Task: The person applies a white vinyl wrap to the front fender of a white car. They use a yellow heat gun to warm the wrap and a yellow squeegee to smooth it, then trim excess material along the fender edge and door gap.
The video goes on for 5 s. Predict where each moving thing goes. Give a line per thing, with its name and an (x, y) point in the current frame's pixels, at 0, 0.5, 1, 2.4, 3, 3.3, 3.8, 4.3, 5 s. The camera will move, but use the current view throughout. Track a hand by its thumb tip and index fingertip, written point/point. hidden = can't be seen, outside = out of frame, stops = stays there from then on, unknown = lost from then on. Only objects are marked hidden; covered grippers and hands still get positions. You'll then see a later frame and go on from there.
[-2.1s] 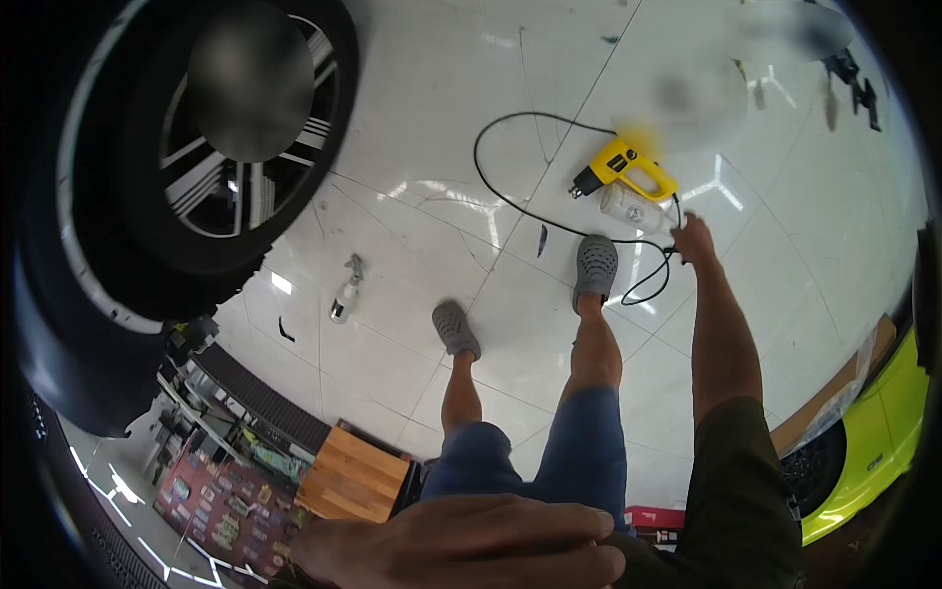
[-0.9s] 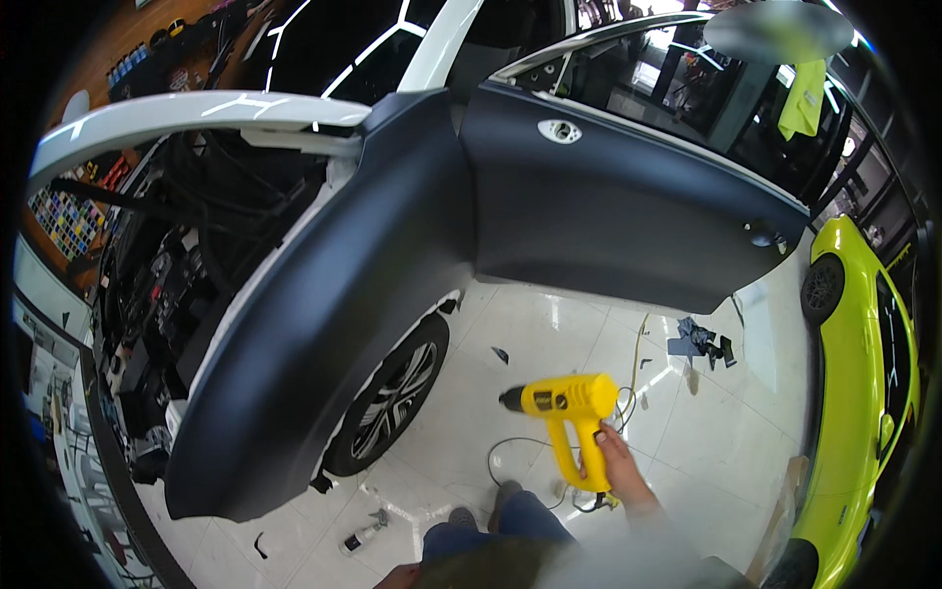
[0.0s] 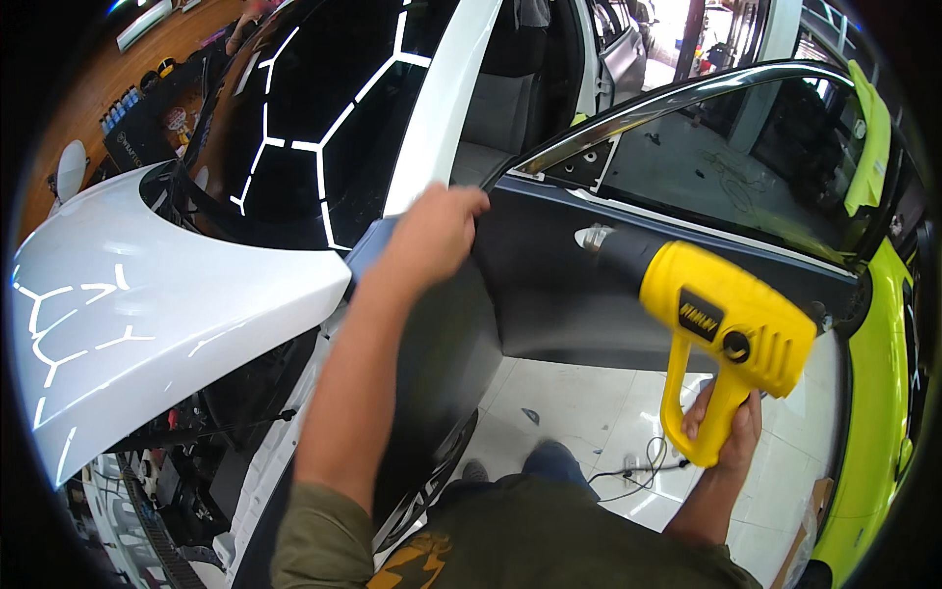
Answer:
yellow heat gun: (717, 324) (661, 323) (637, 263) (600, 224) (570, 392) (560, 421) (557, 435) (556, 432) (565, 402)
left hand: (464, 224)/(477, 217) (422, 192)/(440, 200) (421, 205)/(447, 193) (426, 210)/(433, 194) (546, 384)/(555, 400) (544, 416)/(559, 425) (553, 409)/(568, 418) (552, 399)/(566, 406) (557, 384)/(567, 392)
right hand: (744, 411)/(720, 370) (711, 364)/(684, 357) (695, 310)/(661, 301) (668, 264)/(628, 258) (618, 417)/(603, 404) (568, 383)/(553, 369) (444, 224)/(448, 216) (449, 224)/(449, 208) (448, 212)/(443, 222)

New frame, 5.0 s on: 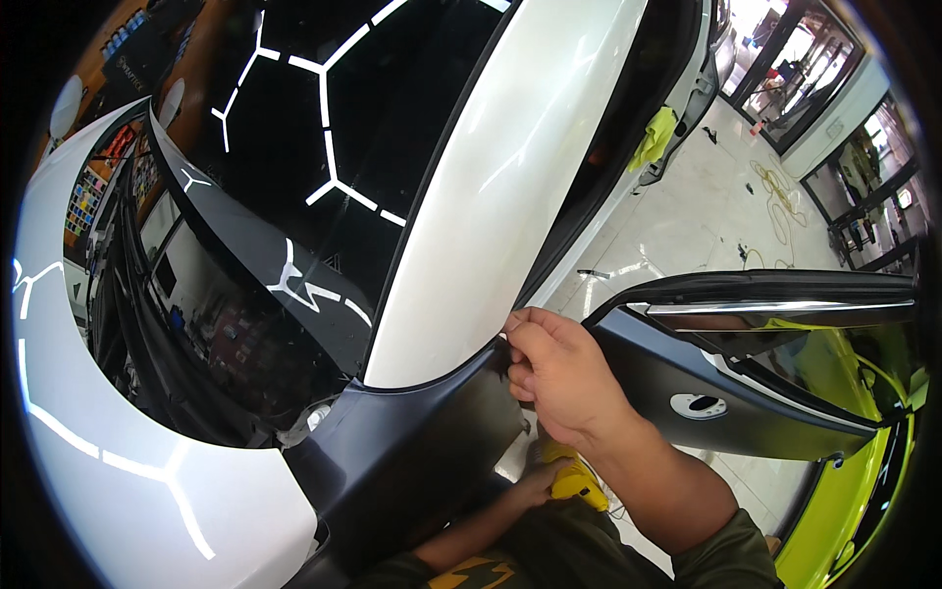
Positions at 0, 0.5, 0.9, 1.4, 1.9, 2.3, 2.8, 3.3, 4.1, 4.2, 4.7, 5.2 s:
yellow heat gun: (574, 477) (570, 475) (569, 472) (560, 471) (563, 484) (555, 513) (729, 442) (738, 406) (671, 480) (648, 515) (587, 487) (582, 492)
left hand: (571, 457)/(579, 462) (571, 456)/(577, 462) (570, 457)/(575, 460) (565, 457)/(569, 460) (566, 467)/(572, 474) (555, 496)/(565, 506) (458, 332)/(473, 309) (472, 318)/(470, 305) (430, 336)/(461, 303) (438, 318)/(482, 275) (390, 235)/(322, 100) (407, 274)/(302, 161)
right hand: (508, 320)/(494, 335) (507, 320)/(506, 331) (507, 322)/(509, 337) (512, 311)/(513, 324) (590, 488)/(599, 483) (583, 539)/(581, 509) (763, 542)/(732, 516) (776, 490)/(746, 470) (718, 544)/(688, 523) (682, 562)/(670, 537) (572, 495)/(572, 494) (586, 513)/(593, 500)

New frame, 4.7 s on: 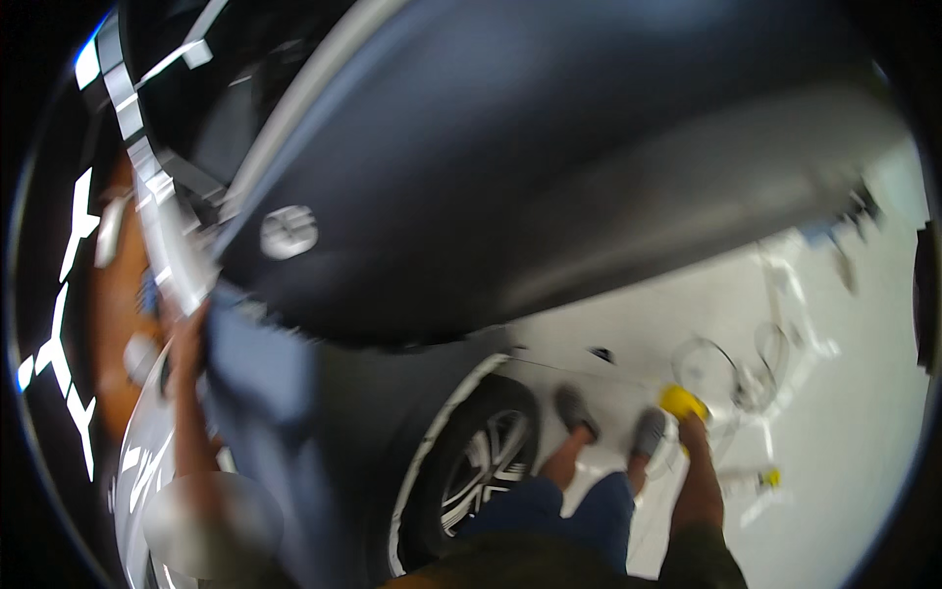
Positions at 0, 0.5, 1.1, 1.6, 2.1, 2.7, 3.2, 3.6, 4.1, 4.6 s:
yellow heat gun: (681, 403) (641, 415) (635, 411) (441, 433) (285, 336) (612, 437) (689, 402) stops
left hand: (202, 310)/(168, 293) (217, 318)/(183, 308) (208, 311)/(176, 307) (199, 313)/(189, 304) (206, 310)/(188, 302) (191, 332)/(175, 319) (163, 357)/(152, 338) (214, 326)/(198, 314) (207, 301)/(210, 295) (214, 300)/(217, 296)
right hand: (669, 422)/(673, 419) (653, 442)/(662, 421) (647, 433)/(650, 418) (429, 550)/(431, 492) (248, 473)/(255, 428) (625, 468)/(629, 452) (670, 427)/(671, 426) (428, 423)/(431, 409) (251, 323)/(257, 305) (240, 319)/(246, 317)

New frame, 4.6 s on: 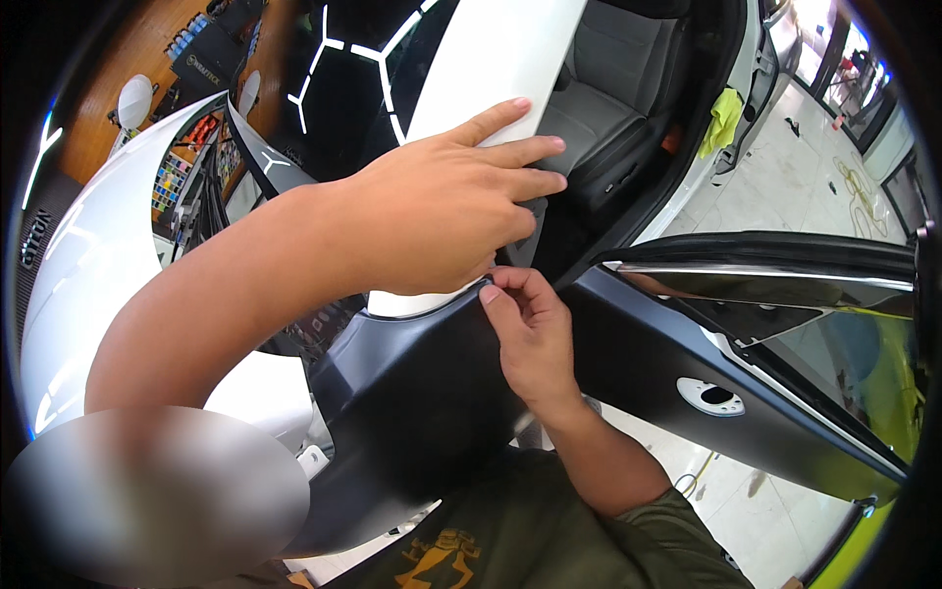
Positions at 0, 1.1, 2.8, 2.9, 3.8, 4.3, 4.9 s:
left hand: (486, 240)/(492, 234) (496, 246)/(525, 226) (482, 280)/(477, 275) (483, 281)/(477, 275) (490, 152)/(523, 107) (500, 148)/(527, 106) (501, 142)/(528, 101)
right hand: (488, 287)/(487, 280) (511, 274)/(504, 264) (492, 331)/(495, 306) (493, 331)/(495, 306) (502, 323)/(499, 289) (504, 284)/(505, 283) (524, 276)/(524, 266)

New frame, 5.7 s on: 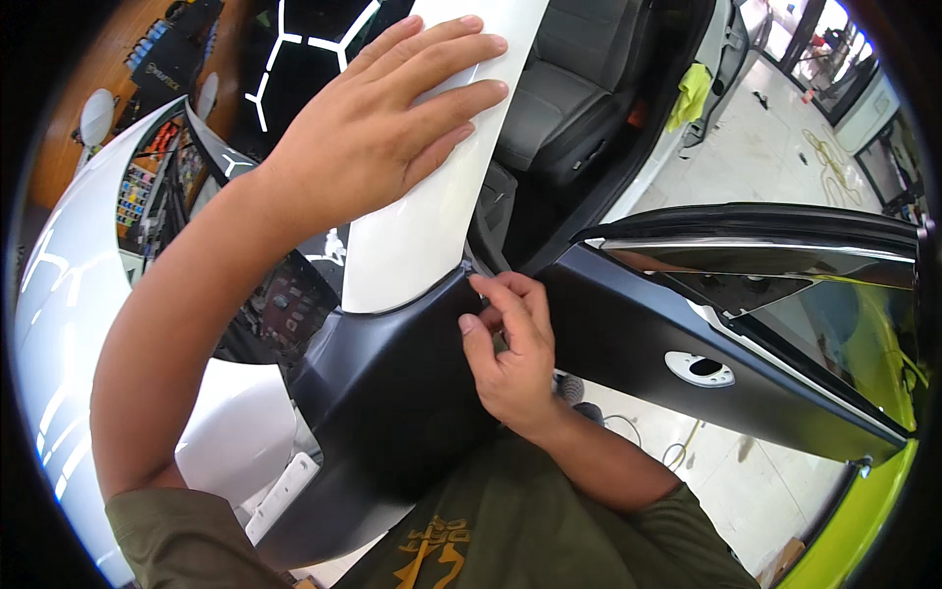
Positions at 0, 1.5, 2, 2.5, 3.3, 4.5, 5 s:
left hand: (450, 122)/(499, 96) (373, 311)/(347, 252) (375, 311)/(350, 250) (431, 371)/(447, 342) (444, 293)/(505, 254) (394, 238)/(427, 178) (382, 214)/(437, 181)
right hand: (466, 319)/(474, 279) (457, 343)/(452, 292) (474, 350)/(473, 305) (491, 377)/(491, 329) (487, 361)/(498, 295) (488, 363)/(483, 308) (531, 400)/(538, 363)

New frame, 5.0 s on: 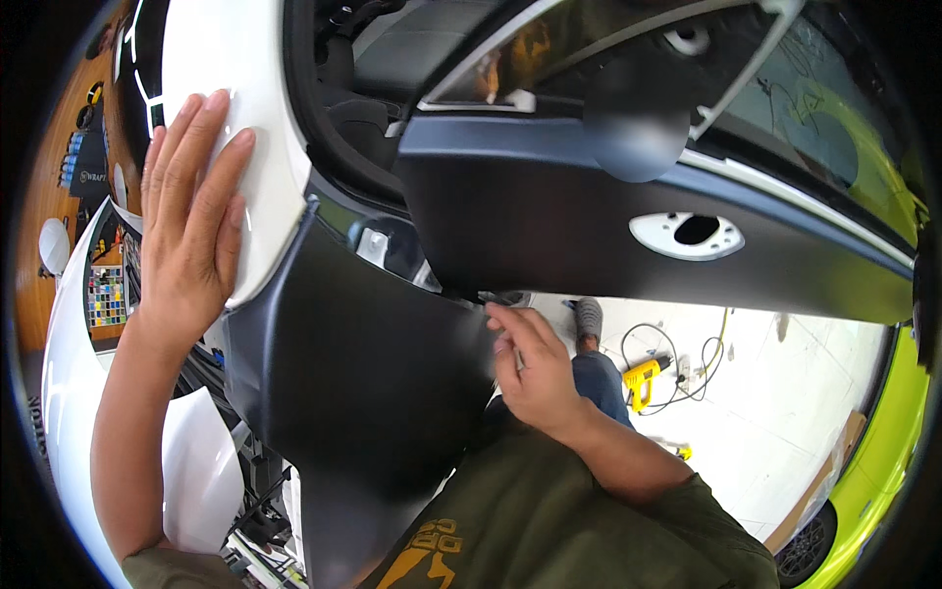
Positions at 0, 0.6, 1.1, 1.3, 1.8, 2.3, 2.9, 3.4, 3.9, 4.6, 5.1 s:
left hand: (224, 199)/(251, 140) (380, 308)/(402, 268) (227, 217)/(233, 148) (208, 242)/(163, 170) (228, 246)/(178, 166) (223, 251)/(174, 172) (222, 257)/(170, 178) (237, 246)/(182, 165) (235, 238)/(186, 158) (228, 249)/(175, 167) unknown
right hand: (499, 342)/(489, 295) (456, 362)/(459, 289) (517, 348)/(525, 312) (521, 328)/(527, 297) (527, 322)/(528, 296) (515, 334)/(515, 302) (525, 333)/(523, 301) (483, 346)/(491, 302) (465, 350)/(470, 292) (483, 336)/(474, 302) (484, 335)/(477, 302)

